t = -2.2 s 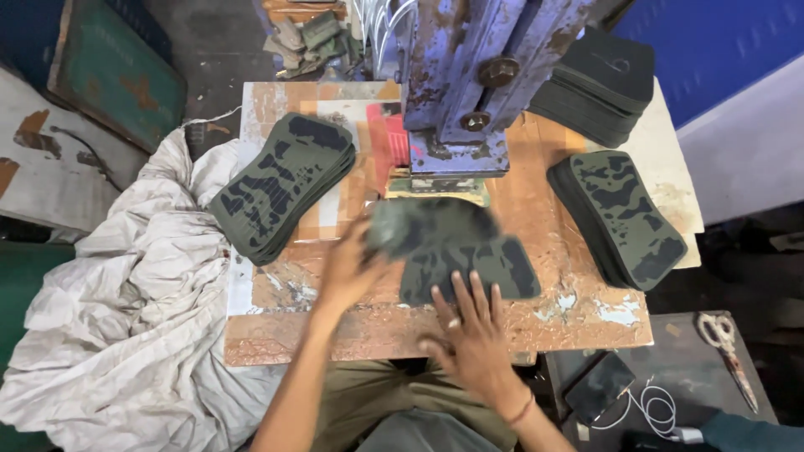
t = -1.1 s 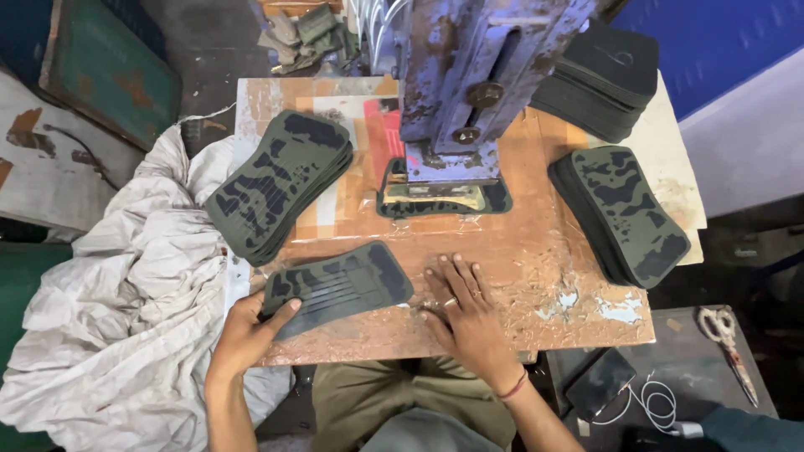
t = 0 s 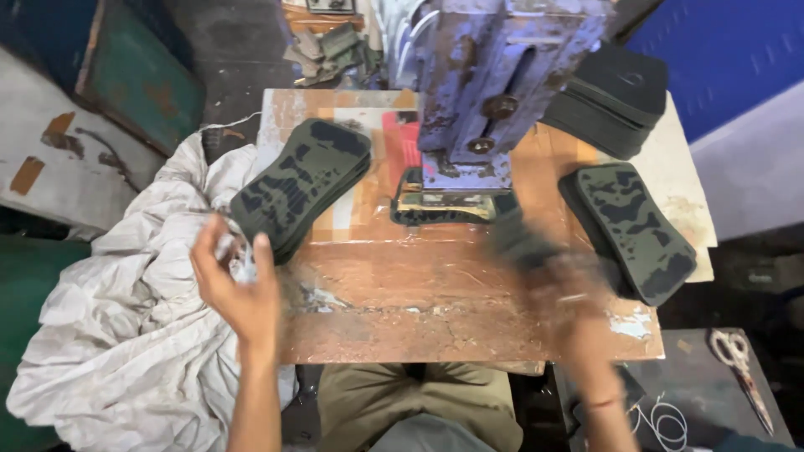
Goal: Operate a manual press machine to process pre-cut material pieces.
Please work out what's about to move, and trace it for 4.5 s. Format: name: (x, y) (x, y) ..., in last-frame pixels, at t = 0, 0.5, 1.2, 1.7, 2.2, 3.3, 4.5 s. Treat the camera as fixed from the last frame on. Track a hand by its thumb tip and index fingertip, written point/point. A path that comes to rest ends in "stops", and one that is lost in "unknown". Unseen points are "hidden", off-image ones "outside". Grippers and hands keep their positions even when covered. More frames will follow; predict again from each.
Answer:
camouflage fabric piece: (455, 206) (461, 210) (343, 300) (343, 300) (331, 280) (301, 197) (301, 197)
camouflage fabric piece: (546, 255) (481, 284) (452, 214) (451, 217) (451, 217) (456, 213) (348, 302)
camouflage fabric piece: (636, 231) (636, 231) (636, 231) (636, 231) (636, 231) (478, 283) (455, 215)
left hand: (278, 238)/(230, 209) (410, 223)/(401, 197) (302, 316)/(304, 314) (304, 316)/(303, 315) (286, 297)/(288, 290) (393, 228)/(372, 198) (307, 311)/(309, 310)
right hand: (546, 290)/(558, 269) (467, 303)/(478, 292) (401, 271)/(412, 222) (418, 317)/(424, 270) (453, 333)/(457, 297) (467, 305)/(479, 297) (404, 277)/(418, 230)

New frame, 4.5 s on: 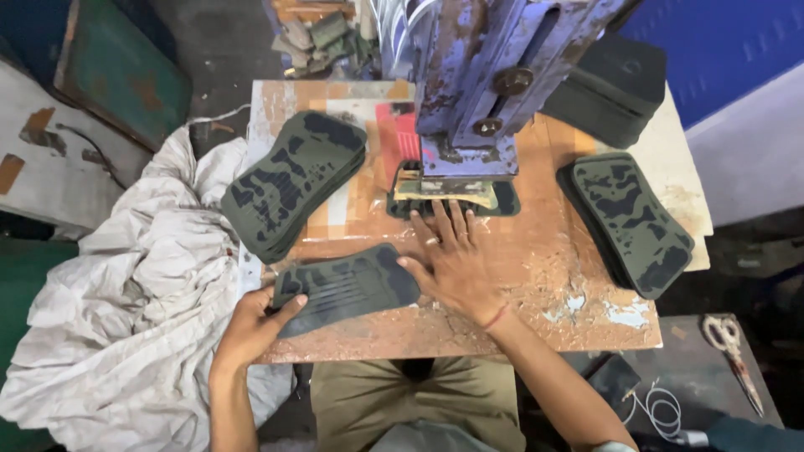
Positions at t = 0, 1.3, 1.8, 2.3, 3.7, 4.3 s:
camouflage fabric piece: (344, 289) (285, 174) (285, 174) (285, 174) (285, 174) hidden
camouflage fabric piece: (454, 196) (451, 193) (450, 195) (339, 279) (286, 199) (288, 173)
camouflage fabric piece: (631, 222) (628, 207) (470, 271) (474, 263) (449, 193) (449, 193)
camouflage fabric piece: hidden hidden (629, 224) (629, 224) (629, 224) (634, 208)
left hand: (302, 299)/(304, 298) (252, 214)/(196, 178) (392, 212)/(373, 183) (296, 315)/(295, 284) (252, 243)/(254, 244) (251, 211)/(200, 187)
right hand: (401, 262)/(415, 213) (632, 226)/(641, 220) (459, 295)/(471, 284) (423, 346)/(438, 286) (551, 256)/(581, 247) (636, 227)/(639, 223)

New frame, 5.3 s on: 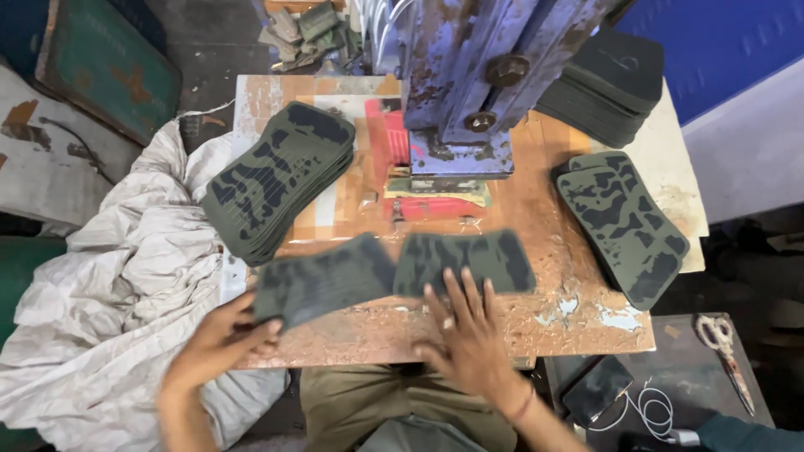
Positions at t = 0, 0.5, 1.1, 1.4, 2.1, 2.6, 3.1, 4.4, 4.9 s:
camouflage fabric piece: (324, 281) (330, 293) (323, 275) (276, 161) (273, 180) (273, 180) (273, 180) hidden hidden
camouflage fabric piece: (464, 264) (443, 202) (442, 201) (442, 201) (442, 201) (444, 202) (386, 240) (277, 170) (271, 176)
camouflage fabric piece: (623, 232) (623, 232) (623, 232) (623, 232) (626, 212) (477, 286) (477, 283) (434, 200) (434, 200)
left hand: (282, 319)/(282, 288) (293, 307)/(292, 311) (284, 290)/(283, 282) (239, 182)/(225, 165) (316, 244)/(291, 210) (398, 215)/(391, 190) (341, 276)/(337, 246) (248, 184)/(196, 144) unknown
right hand: (414, 347)/(429, 286) (382, 262)/(397, 212) (425, 328)/(427, 285) (455, 322)/(456, 281) (600, 232)/(614, 217) (463, 321)/(476, 295) (419, 361)/(434, 305) (427, 314)/(429, 286) (427, 306)/(429, 278)

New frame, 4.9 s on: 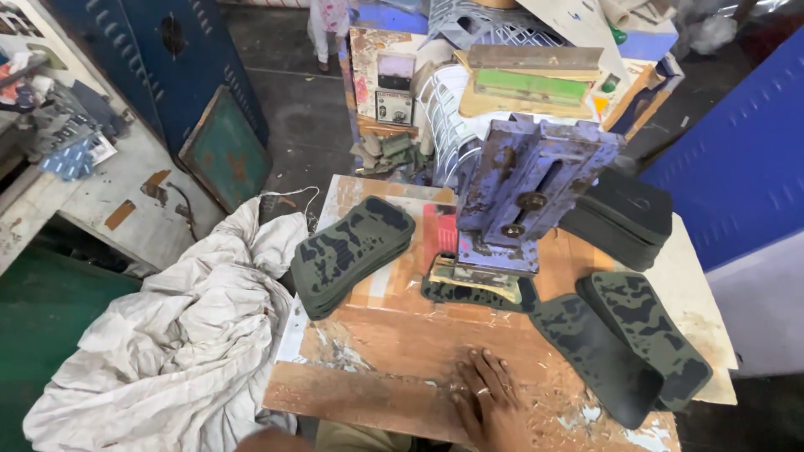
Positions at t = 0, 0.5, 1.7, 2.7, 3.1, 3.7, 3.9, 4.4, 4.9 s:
camouflage fabric piece: (595, 359) (595, 359) (595, 359) (609, 366) (579, 368) (517, 373) (517, 369) stops
right hand: (459, 395)/(464, 367) (458, 399)/(468, 383) (482, 389)/(481, 393) (633, 398)/(667, 398) unknown

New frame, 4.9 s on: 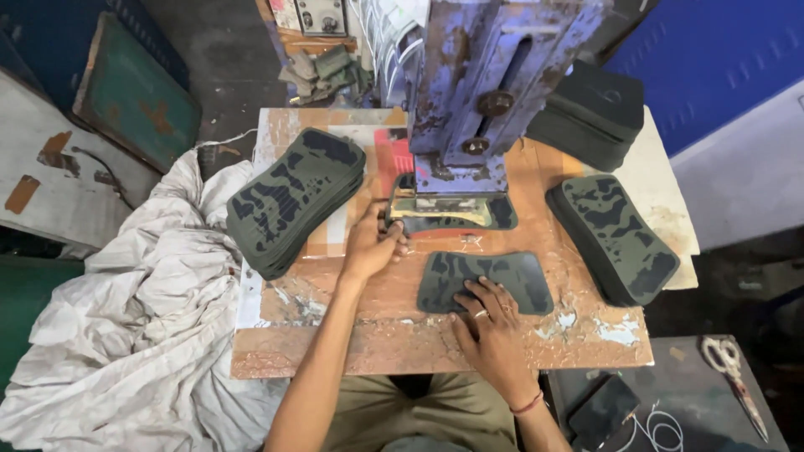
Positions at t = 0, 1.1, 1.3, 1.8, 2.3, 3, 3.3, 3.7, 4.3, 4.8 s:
camouflage fabric piece: (451, 211) (344, 306) (317, 250) (298, 195) stops
camouflage fabric piece: (485, 282) (446, 214) (444, 216) (444, 216) (444, 216) (450, 215) (454, 218) (333, 307) (343, 300) (344, 293)
camouflage fabric piece: (619, 237) (619, 237) (619, 237) (619, 237) (617, 229) (484, 285) (488, 282) (461, 233) (450, 216) (450, 216)
left hand: (402, 227)/(397, 211) (307, 319)/(306, 316) (280, 274)/(278, 269) (294, 200)/(240, 144) (312, 229)/(273, 158) (401, 232)/(387, 202) (409, 237)/(406, 218) (293, 330)/(295, 321) (308, 309)/(310, 307) (301, 302)/(301, 303)
right hand: (454, 322)/(460, 300) (408, 287)/(415, 243) (428, 327)/(431, 284) (521, 291)/(546, 258) (618, 240)/(628, 230) (477, 301)/(488, 300) (461, 319)/(471, 294) (414, 307)/(424, 254) (412, 299)/(418, 252) (444, 335)/(446, 298)

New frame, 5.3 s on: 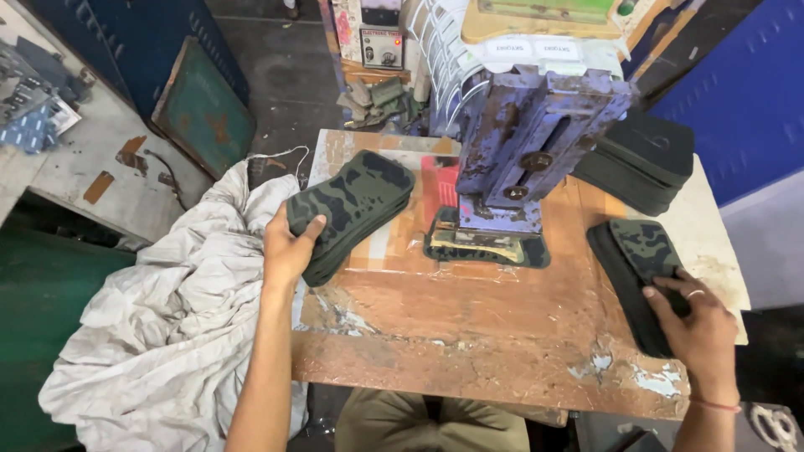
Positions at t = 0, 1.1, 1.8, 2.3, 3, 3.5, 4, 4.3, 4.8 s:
camouflage fabric piece: (486, 245) (491, 243) (392, 315) (387, 318) (350, 194) (350, 207) stops
camouflage fabric piece: (658, 276) (520, 317) (493, 244) (486, 242) (486, 242) (486, 242) (486, 240) (374, 309) (379, 309)
camouflage fabric piece: hidden (663, 282) (663, 282) (663, 282) (655, 274) (575, 299) (507, 310) (509, 309) (491, 239)
left hand: (322, 218)/(312, 200) (440, 264)/(439, 244) (353, 323)/(351, 322) (348, 327)/(347, 323) (317, 213)/(312, 199) (377, 273)/(357, 240) (439, 253)/(435, 235) (334, 334)/(334, 302) (342, 320)/(344, 318)
right hand: (650, 290)/(664, 280) (470, 359)/(488, 321) (430, 296)/(449, 251) (456, 357)/(464, 314) (639, 289)/(659, 278) (580, 328)/(587, 314) (482, 346)/(495, 326) (446, 379)/(465, 325) (424, 290)/(442, 245)

